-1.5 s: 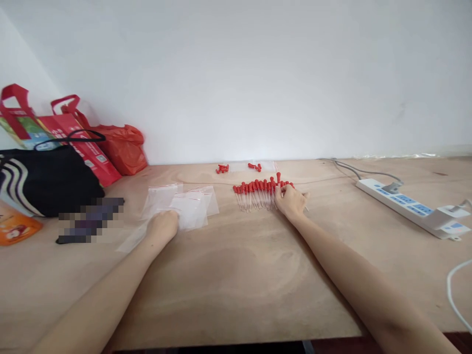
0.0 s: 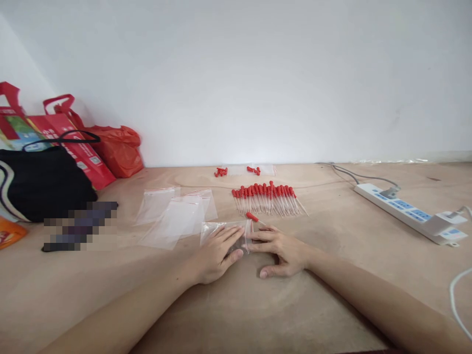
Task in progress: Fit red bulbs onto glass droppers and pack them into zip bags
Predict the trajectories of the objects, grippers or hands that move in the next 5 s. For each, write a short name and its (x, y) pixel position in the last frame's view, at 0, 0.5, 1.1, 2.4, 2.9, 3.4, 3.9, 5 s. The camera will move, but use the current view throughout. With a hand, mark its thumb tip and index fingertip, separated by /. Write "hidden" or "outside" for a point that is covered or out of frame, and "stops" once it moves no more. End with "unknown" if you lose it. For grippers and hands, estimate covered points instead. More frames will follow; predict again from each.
clear zip bag: (227, 236) (234, 239) (242, 242) stops
glass dropper with red bulb: (258, 221) (260, 220) hidden (246, 238) (245, 239) (245, 240) (246, 239) (246, 243)
glass dropper with red bulb: hidden hidden hidden hidden (273, 194) (278, 193) (286, 218) (246, 237)
right hand: (262, 280)/(243, 249) (264, 232)/(260, 231) unknown

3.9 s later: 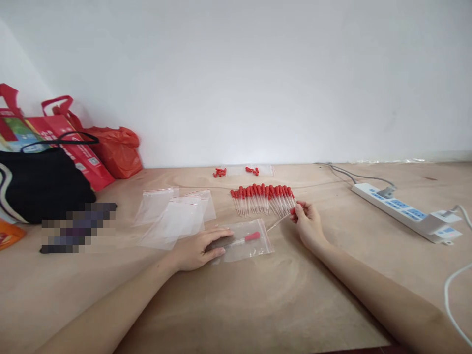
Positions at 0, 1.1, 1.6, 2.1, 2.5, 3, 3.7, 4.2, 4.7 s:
glass dropper with red bulb: (284, 218) (244, 237) stops
glass dropper with red bulb: hidden hidden (265, 197) (270, 190) (282, 214) (249, 229) (243, 234) stops
right hand: (296, 204)/(297, 204) (259, 226)/(259, 234) (262, 186)/(264, 185) (274, 175)/(274, 176) (294, 201)/(295, 203) (260, 225)/(264, 223) (286, 201)/(285, 201) (300, 202)/(301, 201) (304, 200)/(301, 199)

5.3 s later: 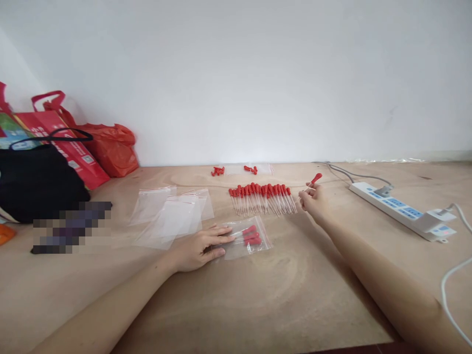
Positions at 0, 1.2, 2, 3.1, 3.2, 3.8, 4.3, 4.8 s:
glass dropper with red bulb: hidden (270, 218) (243, 229) (243, 233) (243, 232) (243, 231) (242, 230) (240, 226)
glass dropper with red bulb: hidden hidden hidden hidden (290, 198) (296, 195) (282, 211) (275, 216)
left hand: (224, 251)/(236, 239) (224, 251)/(236, 236) (224, 251)/(232, 229) (224, 252)/(238, 242) stops

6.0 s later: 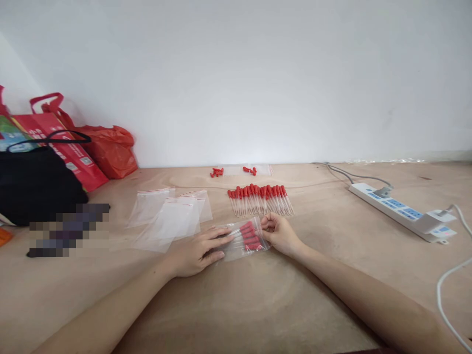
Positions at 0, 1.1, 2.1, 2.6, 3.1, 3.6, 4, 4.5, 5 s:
clear zip bag: (239, 239) (225, 261) (142, 222) stops
clear zip bag: (164, 226) (164, 226) (164, 226) (182, 219) (230, 238) (230, 237) (230, 238) (232, 237) (234, 237)
glass dropper with red bulb: hidden hidden hidden hidden (286, 198) (285, 195) (285, 196) (275, 219) (253, 236)
left hand: (222, 253)/(235, 238) (235, 254)/(236, 234) (163, 207)/(152, 207) (180, 216)/(178, 219) (239, 255)/(241, 248) (231, 267)/(241, 245) (231, 267)/(242, 246) unknown
right hand: (256, 233)/(263, 226) (241, 238)/(248, 238) (250, 236)/(251, 233) (251, 234)/(252, 235) (285, 194)/(286, 195) (278, 185)/(276, 186) (289, 177)/(288, 183) (287, 202)/(285, 205) (264, 232)/(268, 231)

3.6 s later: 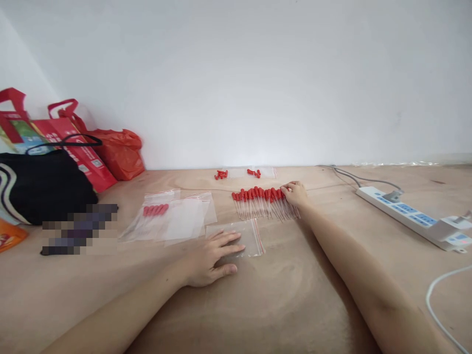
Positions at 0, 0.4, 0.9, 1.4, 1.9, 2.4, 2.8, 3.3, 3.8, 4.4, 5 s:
clear zip bag: (235, 240) (236, 240) (238, 240) (240, 239) (238, 241) (248, 243) (251, 244) stops
glass dropper with red bulb: (290, 198) (290, 199) (281, 222) (258, 239) (251, 244) (257, 251) stops
glass dropper with red bulb: hidden hidden hidden hidden hidden hidden hidden (288, 199) (284, 198) (286, 219) (255, 244)
right hand: (283, 188)/(281, 189) (294, 180)/(293, 186) (292, 205)/(291, 208) (269, 235)/(273, 234) (265, 241)/(267, 240) (272, 239)/(276, 251) (269, 242)/(281, 246) (282, 192)/(282, 192) (286, 183)/(285, 187) (293, 205)/(295, 206) (270, 241)/(272, 245)

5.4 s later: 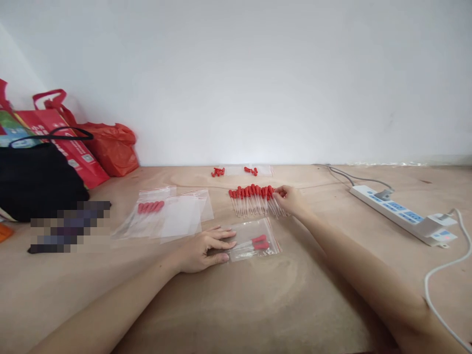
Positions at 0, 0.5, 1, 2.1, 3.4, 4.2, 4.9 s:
glass dropper with red bulb: (279, 200) (277, 196) (286, 214) (251, 236) stops
glass dropper with red bulb: hidden hidden hidden (288, 202) (286, 214) (251, 235) (250, 235)
right hand: (275, 195)/(274, 196) (276, 182)/(275, 185) (295, 200)/(295, 203) (280, 201)/(280, 202) (297, 201)/(297, 203) (261, 227)/(264, 235) unknown

